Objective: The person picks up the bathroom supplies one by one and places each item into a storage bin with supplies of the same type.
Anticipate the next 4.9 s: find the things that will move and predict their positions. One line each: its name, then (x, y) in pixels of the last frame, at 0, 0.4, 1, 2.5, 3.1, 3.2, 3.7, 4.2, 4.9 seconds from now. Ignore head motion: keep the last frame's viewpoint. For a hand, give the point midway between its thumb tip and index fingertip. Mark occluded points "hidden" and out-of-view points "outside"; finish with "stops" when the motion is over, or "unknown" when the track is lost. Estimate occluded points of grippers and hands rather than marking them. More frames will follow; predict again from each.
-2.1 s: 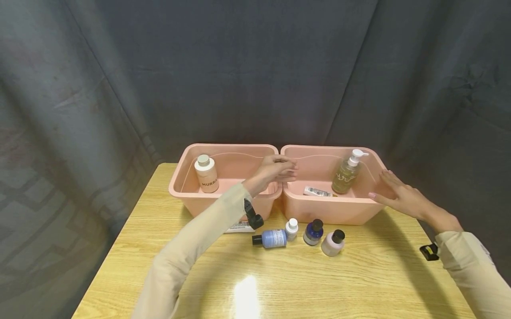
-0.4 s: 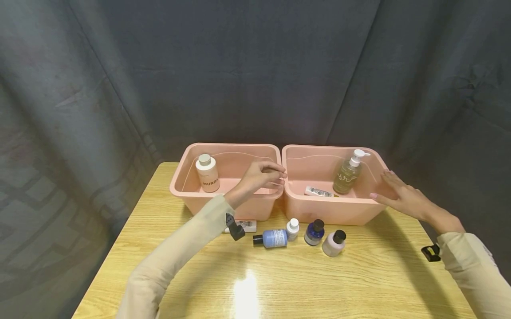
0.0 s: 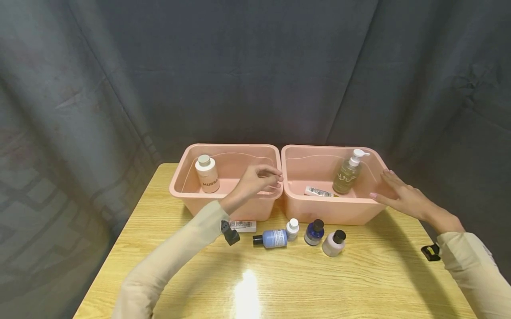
left hand: (283, 177) (281, 183) (280, 189) (267, 203) (262, 208) (260, 210) (254, 214) (249, 220) (240, 224)

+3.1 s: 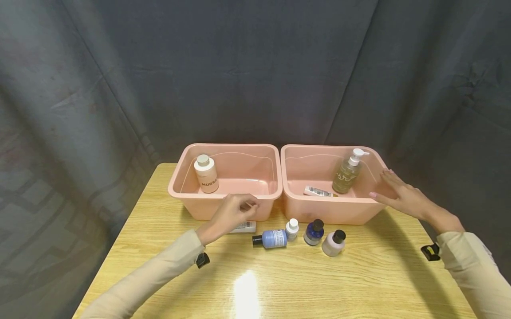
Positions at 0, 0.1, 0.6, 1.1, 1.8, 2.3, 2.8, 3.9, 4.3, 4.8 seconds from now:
left hand: (261, 209) (259, 210) (253, 215) (249, 220) (239, 224) (235, 225) (230, 227) (223, 228) stops

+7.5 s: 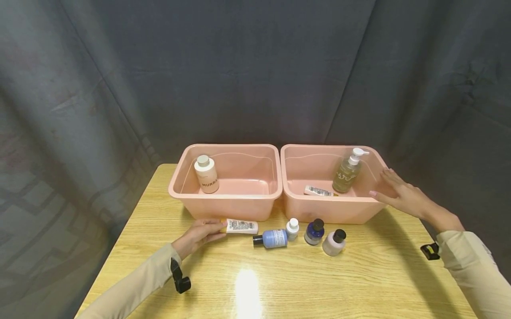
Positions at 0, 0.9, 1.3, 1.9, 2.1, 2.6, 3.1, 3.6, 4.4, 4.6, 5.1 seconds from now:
white tube with yellow cap: (240, 227) (247, 225) (251, 227) (255, 226) (256, 225) (259, 222) (262, 220) (264, 214) (272, 202) (273, 199) (274, 191)
left hand: (223, 226) (233, 227) (235, 227) (239, 225) (240, 225) (243, 223) (245, 219) (246, 213) (255, 201) (256, 198) (257, 190)

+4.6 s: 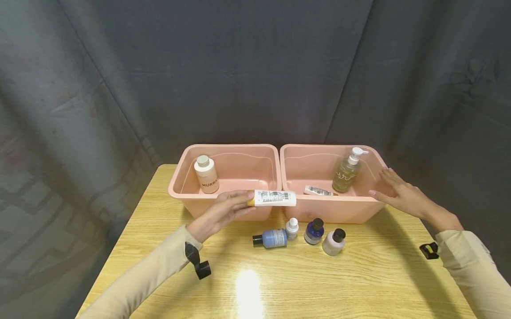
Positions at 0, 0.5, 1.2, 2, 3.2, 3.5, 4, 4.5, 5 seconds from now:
white tube with yellow cap: (272, 198) (273, 190) (276, 180) (280, 173) (286, 167) (289, 166) (296, 163) (298, 161) (299, 157)
left hand: (256, 198) (256, 190) (260, 180) (265, 173) (274, 166) (278, 164) (284, 161) (288, 158) (289, 154)

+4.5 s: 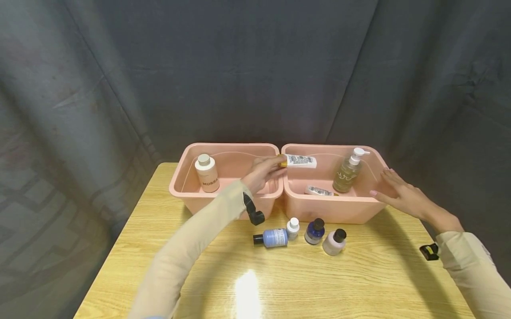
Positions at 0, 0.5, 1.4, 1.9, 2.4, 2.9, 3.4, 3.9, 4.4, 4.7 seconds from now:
white tube with yellow cap: (299, 161) (300, 157) (302, 156) (301, 156) (300, 156) (293, 168) (294, 190) stops

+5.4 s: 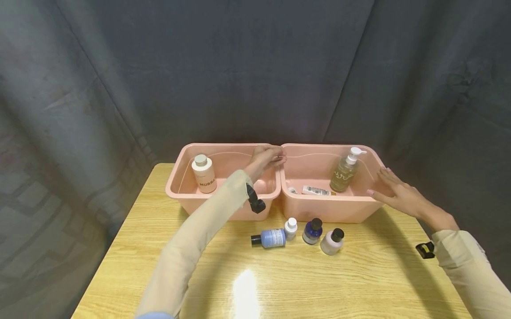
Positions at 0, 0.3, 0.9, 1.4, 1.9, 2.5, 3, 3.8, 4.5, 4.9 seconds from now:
left hand: (286, 150) (288, 152) (296, 156) (301, 161) (305, 170) (314, 181) (321, 193) (325, 212) (327, 224) (325, 222)

